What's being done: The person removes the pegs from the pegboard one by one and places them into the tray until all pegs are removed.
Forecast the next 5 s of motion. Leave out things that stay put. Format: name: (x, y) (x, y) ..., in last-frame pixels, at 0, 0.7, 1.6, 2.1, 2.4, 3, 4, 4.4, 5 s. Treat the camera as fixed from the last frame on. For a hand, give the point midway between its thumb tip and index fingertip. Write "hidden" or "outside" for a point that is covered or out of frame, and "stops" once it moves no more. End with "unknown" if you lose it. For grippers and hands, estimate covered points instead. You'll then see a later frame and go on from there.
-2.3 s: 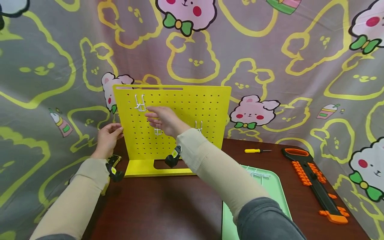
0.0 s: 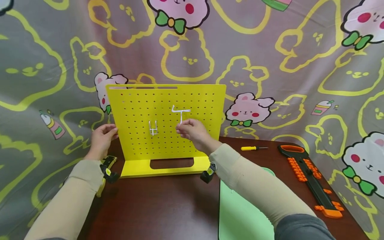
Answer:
white double-prong peg hook: (181, 112) (224, 126) (250, 162) (248, 173) (247, 176) (246, 179) hidden hidden hidden
right hand: (178, 126) (220, 139) (247, 174) (243, 186) (241, 187) (244, 188) (207, 141) (198, 132) (195, 131)

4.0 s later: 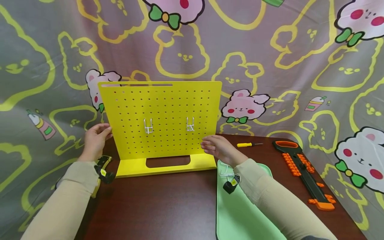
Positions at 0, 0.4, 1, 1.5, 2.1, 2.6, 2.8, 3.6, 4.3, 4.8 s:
white double-prong peg hook: (190, 126) (190, 126) (190, 126) (208, 128) (244, 147) (254, 167) (253, 170) (253, 176) (250, 179) (251, 180)
right hand: (203, 139) (194, 130) (191, 129) (210, 136) (245, 155) (256, 174) (256, 177) (252, 183) (247, 183) (227, 163)

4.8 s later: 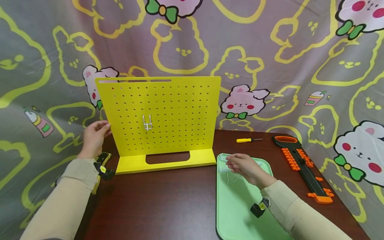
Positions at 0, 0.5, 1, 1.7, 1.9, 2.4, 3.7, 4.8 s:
white double-prong peg hook: (148, 123) (148, 123) (148, 123) (148, 124) (147, 124) (147, 124) (231, 136) (265, 170)
right hand: (226, 159) (194, 145) (169, 135) (146, 128) (145, 129) (147, 131) (233, 145) (263, 178)

